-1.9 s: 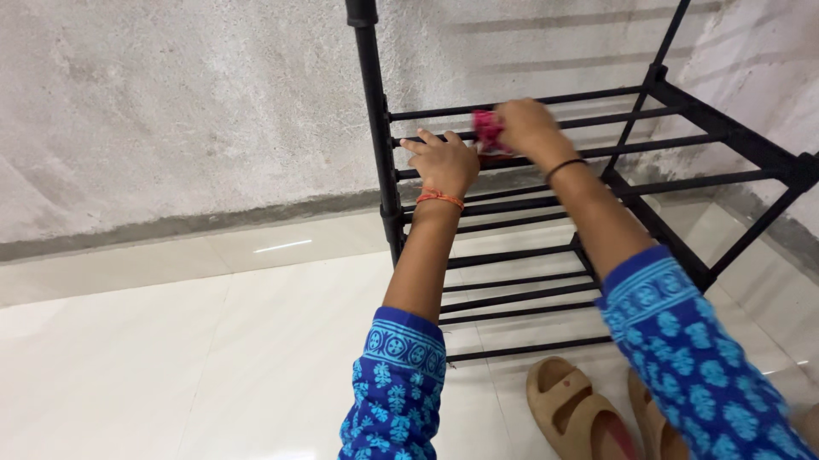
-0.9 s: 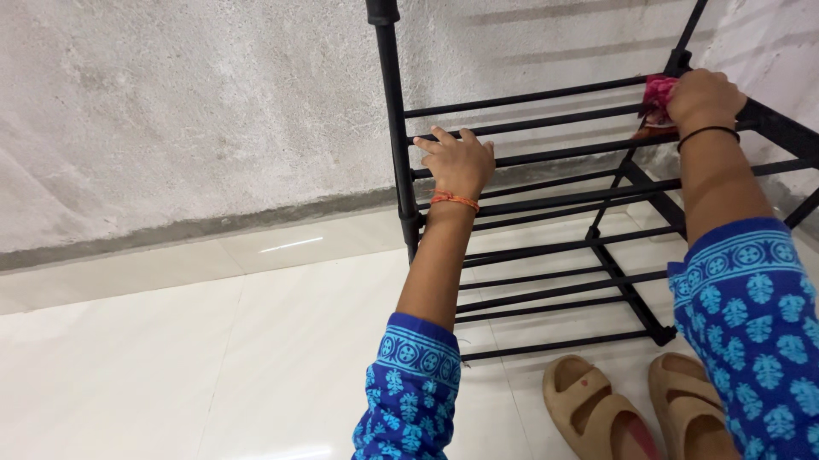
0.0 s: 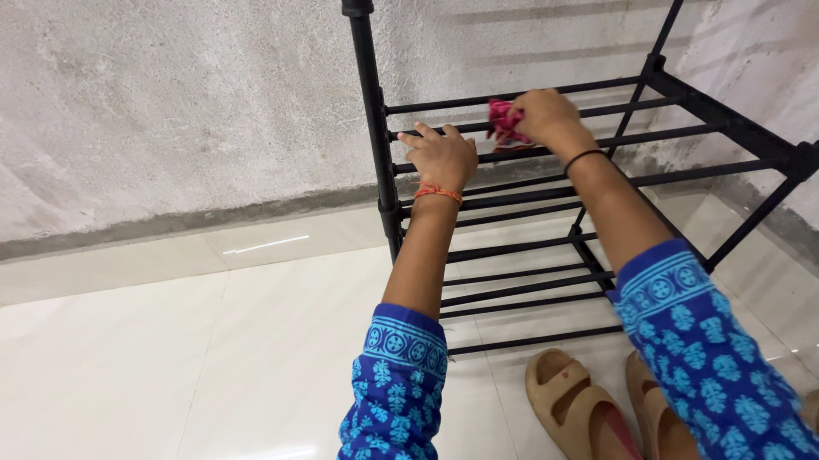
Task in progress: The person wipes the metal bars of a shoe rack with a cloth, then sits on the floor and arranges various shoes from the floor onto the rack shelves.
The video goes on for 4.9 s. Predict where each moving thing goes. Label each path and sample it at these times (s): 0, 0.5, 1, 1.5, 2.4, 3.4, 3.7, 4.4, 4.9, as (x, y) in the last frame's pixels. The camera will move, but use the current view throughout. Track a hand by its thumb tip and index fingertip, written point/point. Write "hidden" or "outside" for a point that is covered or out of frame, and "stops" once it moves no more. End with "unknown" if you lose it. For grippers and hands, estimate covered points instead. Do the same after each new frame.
pink patterned cloth: (507, 124) (492, 126) (534, 136) (473, 124) (485, 126) (636, 110) (623, 115) (555, 126) (502, 133)
right hand: (520, 129)/(510, 119) (506, 128)/(496, 117) (545, 124)/(553, 114) (487, 140)/(474, 121) (504, 131)/(490, 111) (650, 106)/(662, 98) (635, 110)/(639, 99) (572, 120)/(574, 119) (518, 125)/(510, 121)

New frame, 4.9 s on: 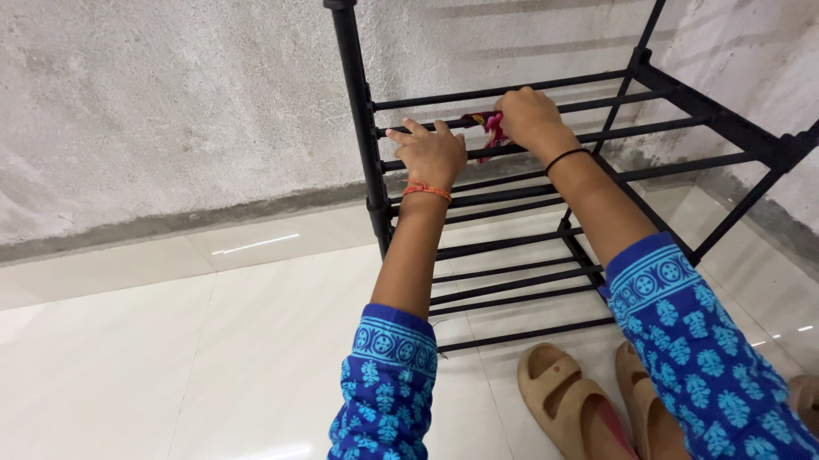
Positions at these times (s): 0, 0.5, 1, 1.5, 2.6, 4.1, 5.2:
pink patterned cloth: (490, 128) (535, 119) (451, 114) (408, 124) (549, 124) (495, 129) (508, 130)
left hand: (458, 137)/(434, 122) (459, 136)/(436, 124) (490, 138)/(475, 98) (434, 138)/(408, 136) (477, 139)/(461, 138) stops
right hand: (506, 120)/(498, 115) (548, 108)/(554, 104) (485, 125)/(476, 90) (485, 124)/(476, 102) (555, 119)/(563, 108) (514, 128)/(507, 127) (539, 117)/(520, 121)

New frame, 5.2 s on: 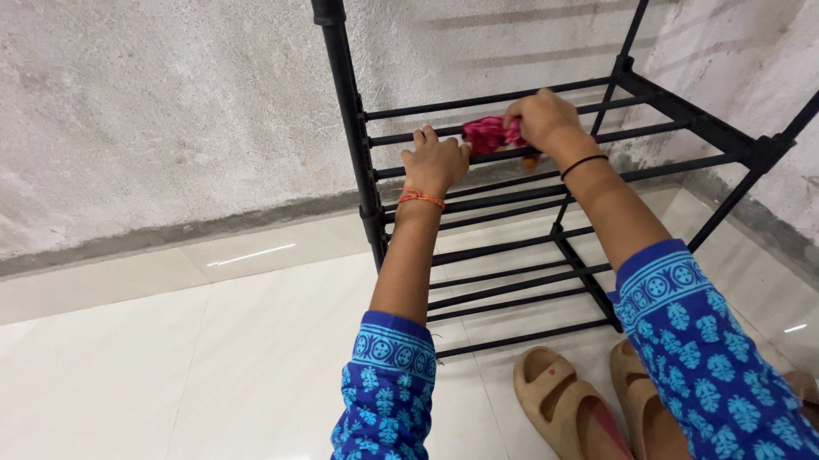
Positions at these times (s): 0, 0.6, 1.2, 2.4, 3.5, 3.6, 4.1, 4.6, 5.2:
pink patterned cloth: (495, 135) (585, 117) (550, 125) (663, 101) (503, 150) (479, 138) (562, 94) (554, 128) (593, 116)
left hand: (467, 145)/(453, 149) (466, 146)/(452, 148) (466, 146)/(452, 147) (487, 154)/(453, 153) stops
right hand: (525, 123)/(507, 126) (603, 112)/(614, 106) (571, 118)/(571, 108) (678, 118)/(685, 116) (511, 139)/(495, 133) (493, 134)/(473, 125) (593, 73)/(587, 68) (563, 123)/(558, 117) (601, 116)/(599, 111)

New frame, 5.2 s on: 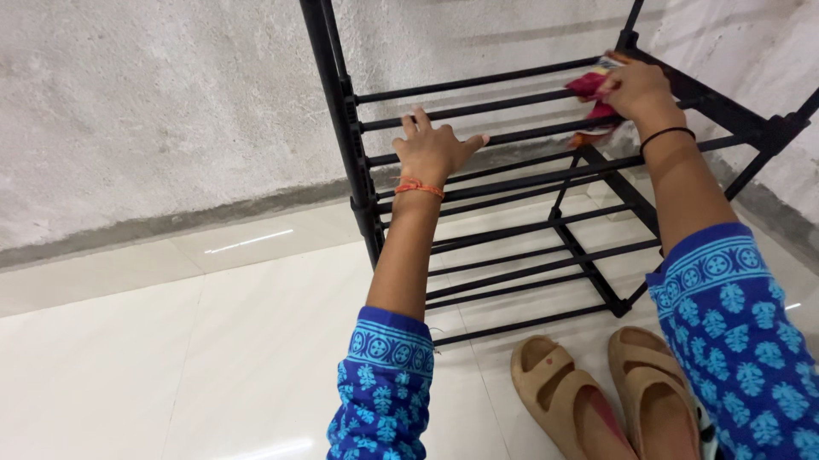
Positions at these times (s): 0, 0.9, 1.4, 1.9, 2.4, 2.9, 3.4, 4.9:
pink patterned cloth: (596, 97) (415, 120) (387, 127) (399, 122) (388, 119) (400, 113) (454, 127) (579, 102)
left hand: (488, 139)/(449, 144) (461, 129)/(446, 95) (438, 129)/(398, 116) (457, 133)/(445, 114) (442, 133)/(399, 108) (449, 127)/(422, 111) (451, 129)/(434, 122) (451, 131)/(437, 132)
right hand: (606, 97)/(604, 91) (450, 114)/(446, 73) (461, 109)/(453, 86) (451, 123)/(426, 106) (454, 128)/(436, 116) (452, 130)/(431, 110) (478, 113)/(473, 105) (606, 72)/(614, 70)

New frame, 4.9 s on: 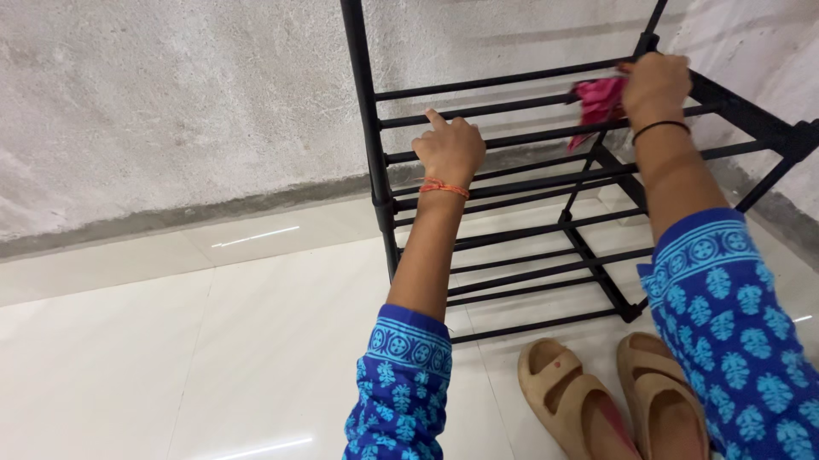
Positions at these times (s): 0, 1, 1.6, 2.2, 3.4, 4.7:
pink patterned cloth: (599, 102) (458, 106) (579, 110) (592, 107) (459, 136) (343, 378)
left hand: (470, 128)/(455, 129) (474, 124)/(448, 106) (477, 130)/(461, 134) (477, 130)/(463, 136) (468, 125)/(472, 116) (349, 366)/(357, 346)
right hand: (628, 73)/(636, 71) (481, 114)/(471, 100) (607, 85)/(605, 83) (614, 91)/(612, 81) (477, 134)/(469, 122) (365, 360)/(370, 345)

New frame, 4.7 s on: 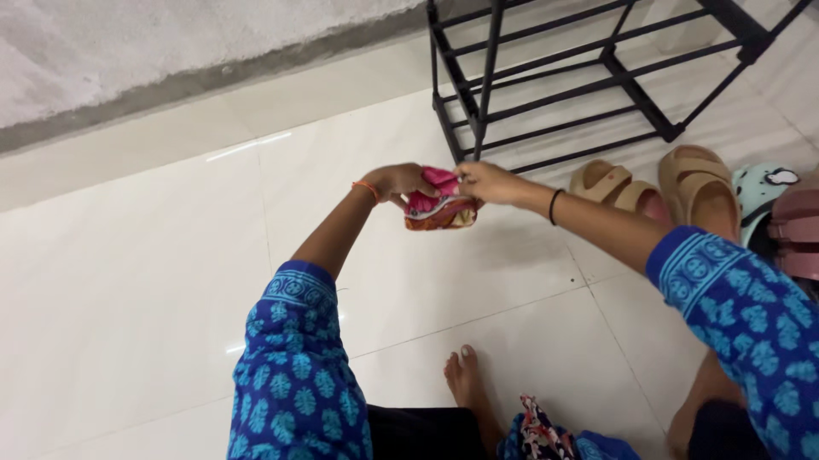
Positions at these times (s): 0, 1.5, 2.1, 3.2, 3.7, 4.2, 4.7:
pink patterned cloth: (439, 202) (473, 215) stops
left hand: (440, 195)/(437, 184) (705, 286)/(708, 279) (798, 447)/(806, 433) outside outside outside outside
right hand: (453, 189)/(451, 181) (813, 287)/(800, 286) outside outside outside outside outside

